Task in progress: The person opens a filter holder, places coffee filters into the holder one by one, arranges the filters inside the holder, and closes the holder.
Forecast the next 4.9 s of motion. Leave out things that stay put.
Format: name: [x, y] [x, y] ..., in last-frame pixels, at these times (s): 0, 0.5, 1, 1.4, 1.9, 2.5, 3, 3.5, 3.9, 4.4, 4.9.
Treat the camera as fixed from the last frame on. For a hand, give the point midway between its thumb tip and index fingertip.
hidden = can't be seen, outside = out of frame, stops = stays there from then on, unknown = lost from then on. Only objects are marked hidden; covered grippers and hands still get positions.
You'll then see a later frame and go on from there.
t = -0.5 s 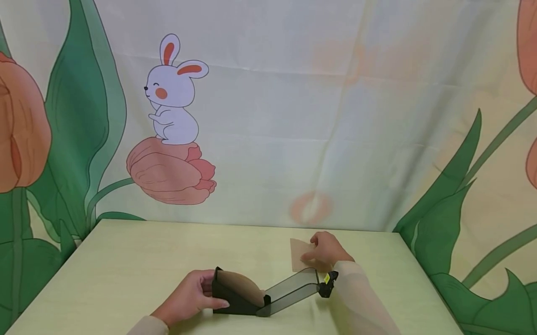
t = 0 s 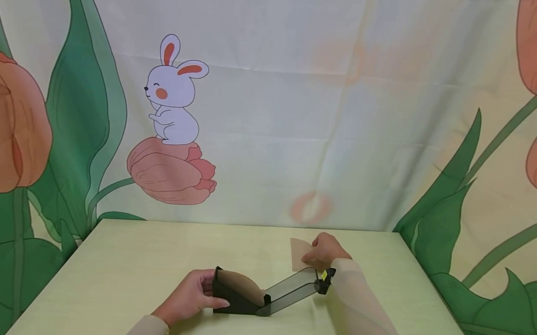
brown paper coffee filter: [306, 256] [307, 255] [306, 254] [302, 251] [289, 252] [272, 251] [263, 259] [258, 265] [252, 268] [242, 274] [240, 279]
right hand: [298, 243] [298, 245] [299, 245] [296, 240] [285, 241] [269, 240] [260, 246] [256, 252] [251, 255] [244, 261] [241, 267]

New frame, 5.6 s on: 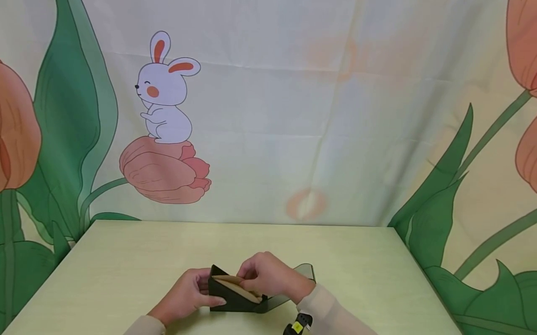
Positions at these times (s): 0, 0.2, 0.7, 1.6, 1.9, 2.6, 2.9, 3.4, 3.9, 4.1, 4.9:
right hand: [237, 273] [236, 274] [234, 279] [232, 276] [233, 277] [250, 265] [264, 262] [291, 264] [297, 264] [291, 261] [250, 252]

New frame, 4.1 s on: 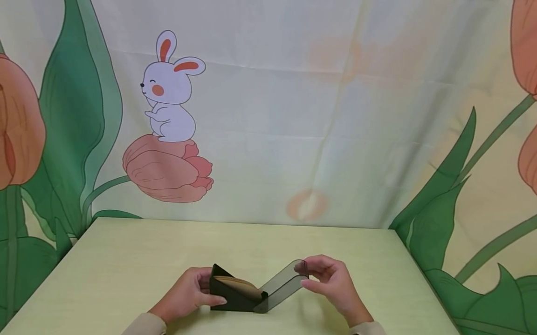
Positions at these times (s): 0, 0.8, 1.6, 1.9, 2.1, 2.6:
right hand: [292, 261] [252, 252] [220, 258] stops

